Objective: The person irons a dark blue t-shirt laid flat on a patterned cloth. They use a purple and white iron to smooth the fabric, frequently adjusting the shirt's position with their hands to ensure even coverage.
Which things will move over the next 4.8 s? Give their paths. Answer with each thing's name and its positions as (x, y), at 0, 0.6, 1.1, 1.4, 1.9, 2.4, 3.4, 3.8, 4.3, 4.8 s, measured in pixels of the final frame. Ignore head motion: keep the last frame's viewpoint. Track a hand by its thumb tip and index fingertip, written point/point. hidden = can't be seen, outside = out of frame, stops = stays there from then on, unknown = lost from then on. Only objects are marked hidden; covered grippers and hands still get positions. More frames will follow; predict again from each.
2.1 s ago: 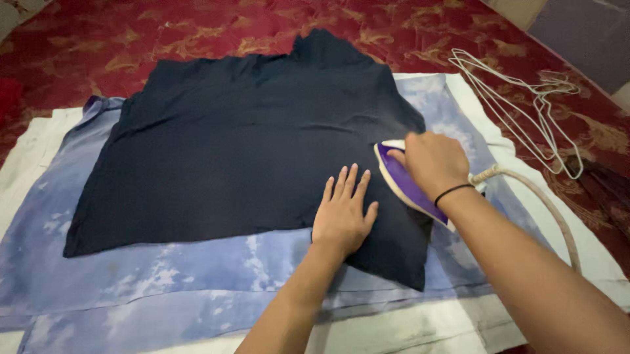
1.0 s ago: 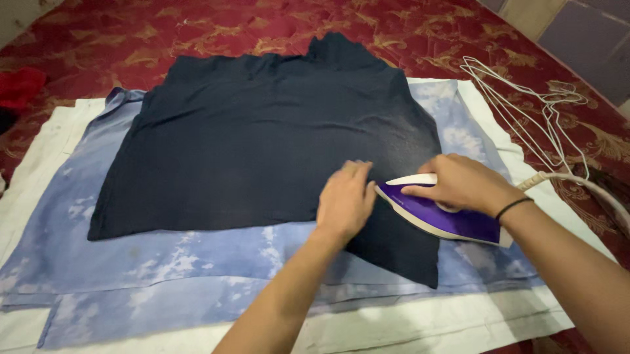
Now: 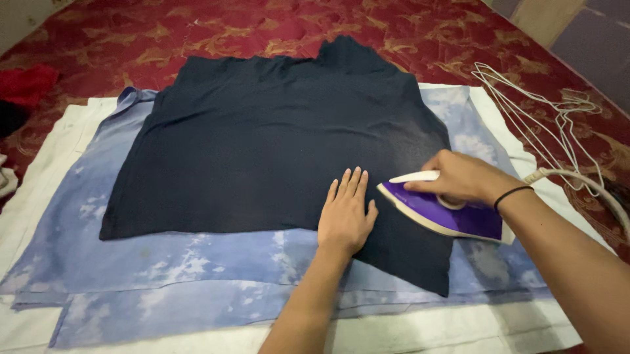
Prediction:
purple and white iron: (445, 208) (412, 200) (420, 203) (419, 217) (403, 201) (401, 183) (384, 178) (380, 168) (397, 192) (386, 177)
left hand: (373, 202)/(362, 172) (371, 204)/(359, 173) (370, 204)/(358, 171) (370, 203)/(359, 170) (369, 205)/(359, 176) (368, 204)/(359, 179) (352, 187)/(339, 158) stops
right hand: (409, 190)/(437, 199) (389, 174)/(411, 167) (386, 173)/(406, 173) (385, 194)/(403, 189) (378, 173)/(403, 171) (375, 154)/(395, 152) (361, 156)/(384, 152) (357, 143)/(374, 141) (362, 175)/(378, 164) (358, 157)/(378, 149)

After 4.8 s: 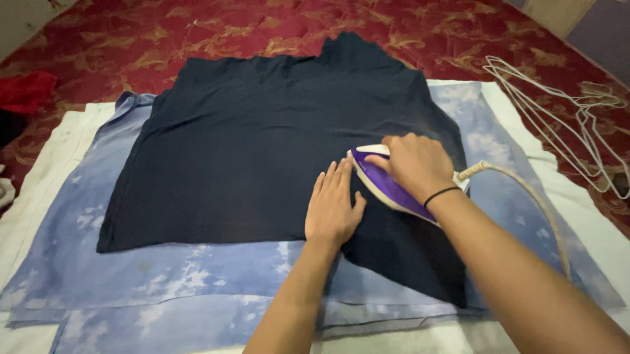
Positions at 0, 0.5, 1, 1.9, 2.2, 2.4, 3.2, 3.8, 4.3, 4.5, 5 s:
purple and white iron: (397, 183) (411, 163) (439, 190) (527, 106) (548, 120) (558, 122) (554, 115) (538, 123) stops
left hand: (358, 193)/(346, 157) (359, 192)/(350, 163) (361, 195)/(352, 163) (361, 193)/(354, 164) (361, 193)/(354, 165) (360, 194)/(354, 165) (359, 192)/(353, 164) (344, 184)/(348, 156) (202, 173)/(183, 149) (139, 192)/(109, 173) (138, 212)/(125, 218)
right hand: (366, 160)/(387, 151) (382, 144)/(401, 130) (404, 173)/(423, 170) (533, 89)/(553, 95) (569, 122)/(593, 113) (566, 129)/(610, 113) (548, 136)/(580, 121) (351, 176)/(353, 147) (401, 169)/(412, 142) (432, 174)/(465, 150) (451, 241)/(454, 238)

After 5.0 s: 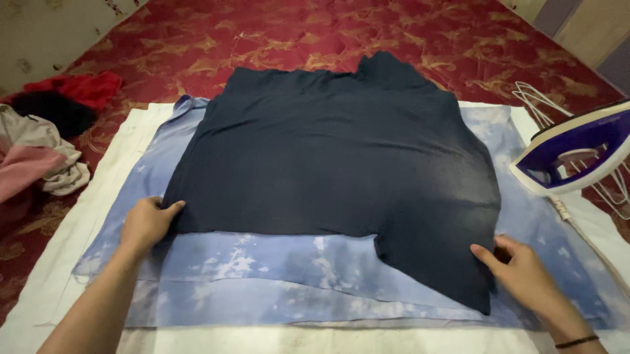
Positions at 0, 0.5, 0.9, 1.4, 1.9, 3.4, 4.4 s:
dark blue t-shirt: (333, 159) (326, 160) (333, 138) (330, 170) (329, 190) stops
left hand: (182, 202)/(169, 207) (168, 203)/(177, 206) (146, 147)/(155, 151) (122, 202)/(142, 205) (143, 258)/(156, 259) (403, 308)/(410, 291) (486, 309)/(486, 309)
right hand: (474, 250)/(475, 248) (487, 236)/(475, 242) (554, 154)/(534, 154) (570, 250)/(558, 239) (543, 306)/(534, 296) (479, 171)/(492, 158) (420, 194)/(430, 164)

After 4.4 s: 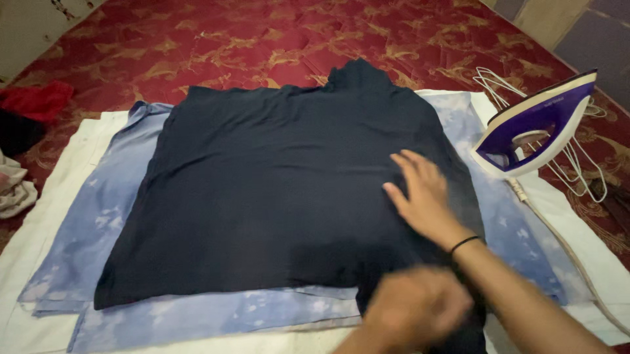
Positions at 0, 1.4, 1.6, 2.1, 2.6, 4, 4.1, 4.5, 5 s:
purple and white iron: (537, 126) (537, 126) (533, 125) (473, 175) (435, 205) (425, 181) (424, 173) (442, 192) (434, 200)
left hand: (448, 301)/(449, 301) (391, 206)/(384, 176) (391, 205)/(383, 176) (387, 201)/(366, 172) (390, 206)/(377, 176) stops
right hand: (386, 189)/(395, 157) (523, 172)/(572, 164) (523, 150)/(540, 141) (452, 147)/(471, 152) (417, 174)/(450, 180) (410, 152)/(438, 155) (410, 146)/(435, 149) (413, 163)/(435, 172) (411, 172)/(439, 173)

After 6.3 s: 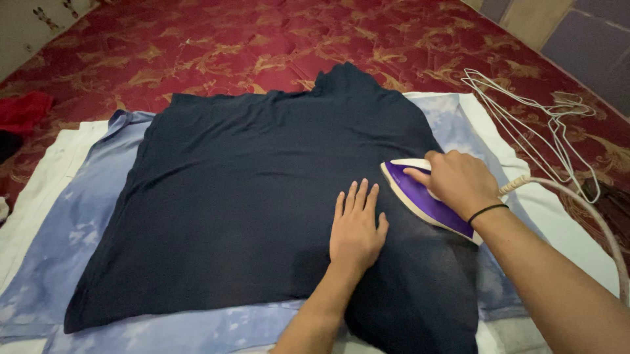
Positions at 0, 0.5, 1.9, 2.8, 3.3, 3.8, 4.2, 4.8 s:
purple and white iron: (429, 199) (432, 180) (383, 167) (349, 187) (352, 179) (343, 192) (334, 176) (337, 188)
left hand: (384, 214)/(373, 184) (380, 212)/(371, 181) (304, 194)/(297, 164) (305, 195)/(292, 165) (303, 195)/(291, 162) (301, 197)/(291, 162) (301, 197)/(292, 168) (173, 179)/(150, 156)
right hand: (407, 171)/(434, 167) (408, 151)/(429, 156) (356, 140)/(381, 146) (325, 165)/(351, 157) (321, 158)/(339, 160) (315, 175)/(337, 164) (307, 152)/(332, 145) (307, 175)/(328, 169)

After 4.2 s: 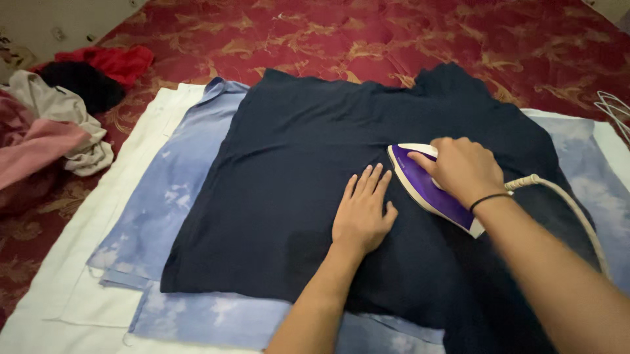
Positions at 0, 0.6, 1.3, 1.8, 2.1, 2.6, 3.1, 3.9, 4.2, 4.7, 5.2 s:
purple and white iron: (434, 188) (440, 203) (422, 167) (427, 179) (413, 178) (402, 160) (404, 205) (377, 190) (377, 172) (380, 207) (356, 167)
left hand: (391, 204)/(385, 169) (256, 155)/(237, 128) (228, 115)/(220, 114) (243, 118)/(250, 109) (236, 112)/(240, 103) (269, 130)/(255, 105) (323, 184)/(321, 152) (250, 179)/(239, 148) (247, 178)/(236, 147) (245, 177)/(234, 145) (241, 174)/(229, 145)
right hand: (410, 156)/(436, 153) (409, 182)/(428, 179) (400, 140)/(427, 140) (394, 158)/(412, 167) (386, 159)/(407, 154) (377, 130)/(399, 136) (368, 182)/(386, 184) (355, 163)/(379, 157) (352, 144)/(372, 146) (350, 182)/(373, 192) (333, 139)/(359, 137)

